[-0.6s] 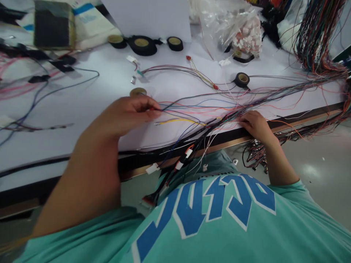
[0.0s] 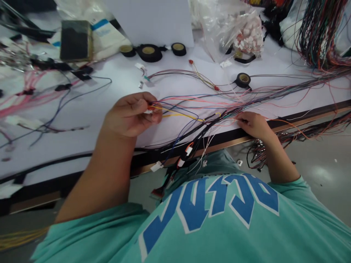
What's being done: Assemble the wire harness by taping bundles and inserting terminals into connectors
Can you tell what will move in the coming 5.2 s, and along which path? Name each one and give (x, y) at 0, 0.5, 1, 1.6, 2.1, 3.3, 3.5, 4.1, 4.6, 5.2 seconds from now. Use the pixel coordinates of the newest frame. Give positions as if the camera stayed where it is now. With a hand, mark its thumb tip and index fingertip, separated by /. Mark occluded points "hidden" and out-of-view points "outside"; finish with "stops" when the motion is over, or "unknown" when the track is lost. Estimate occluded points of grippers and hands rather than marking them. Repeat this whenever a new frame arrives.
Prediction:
wire harness branch with red and white connector: (150, 110) (151, 130) (161, 161) (170, 155) stops
pair of white wires: (239, 95) (239, 95) (239, 95) (233, 110) (223, 108) (201, 106) (201, 103) (183, 100) (176, 99) (219, 86)
left hand: (165, 104)/(166, 94) (156, 126)/(175, 118) (169, 169)/(167, 168) (229, 113)/(228, 117) (214, 115)/(204, 114) (164, 97)/(168, 102) (149, 86)/(154, 85) (160, 93)/(164, 93) (157, 105)/(160, 104) (158, 108)/(162, 113)
right hand: (239, 123)/(234, 122) (232, 117)/(238, 118) (236, 115)/(232, 110) (240, 114)/(232, 111) (240, 115)/(232, 112) (204, 111)/(207, 116) (194, 109)/(204, 113) (156, 104)/(172, 113) (161, 92)/(172, 106) (194, 55)/(195, 71)

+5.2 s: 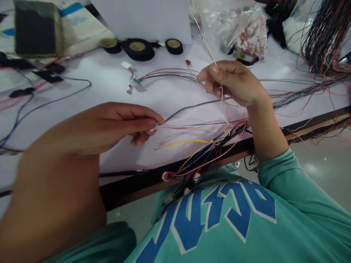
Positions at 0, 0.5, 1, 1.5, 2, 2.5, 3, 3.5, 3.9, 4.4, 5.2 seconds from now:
pair of white wires: (222, 91) (234, 85) (217, 98) (218, 99) (205, 109) (201, 111) (200, 114) (191, 134) (201, 130) (204, 115) (208, 123)
left hand: (155, 124)/(160, 126) (158, 120)/(161, 123) (159, 77)/(167, 74) (223, 121)/(221, 112) (225, 108)/(222, 118) (224, 108)/(222, 118) (223, 112)/(225, 121) (218, 127)/(218, 132) (225, 122)/(226, 123) (228, 115)/(228, 112) (238, 123)/(229, 97)
right hand: (201, 63)/(200, 81) (219, 44)/(216, 68) (196, 67)/(194, 89) (201, 50)/(200, 73) (238, 132)/(235, 131) (242, 127)/(236, 125) (243, 125)/(238, 127) (244, 126)/(239, 128) (245, 126)/(240, 128) (245, 127)/(242, 130) (239, 124)/(235, 127)

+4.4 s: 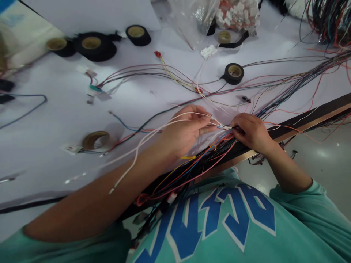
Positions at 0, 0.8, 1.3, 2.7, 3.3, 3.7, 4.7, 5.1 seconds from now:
wire harness branch with red and white connector: (142, 199) (142, 199) (142, 199) (142, 199) (142, 199) (142, 199) (140, 197) (92, 209)
pair of white wires: (175, 121) (184, 131) (192, 124) (191, 104) (115, 133) (112, 128) (97, 102) (112, 168)
left hand: (209, 117)/(206, 113) (221, 127)/(207, 93) (219, 124)/(211, 96) (119, 138)/(123, 136) (34, 144)/(48, 134) (88, 150)/(99, 132) (149, 198)/(155, 184) (99, 212)/(120, 185)
right hand: (235, 128)/(230, 132) (225, 126)/(221, 130) (229, 123)/(228, 126) (185, 108)/(187, 94) (97, 141)/(118, 139) (98, 134)/(122, 129) (101, 115)/(113, 108) (115, 178)/(124, 176)

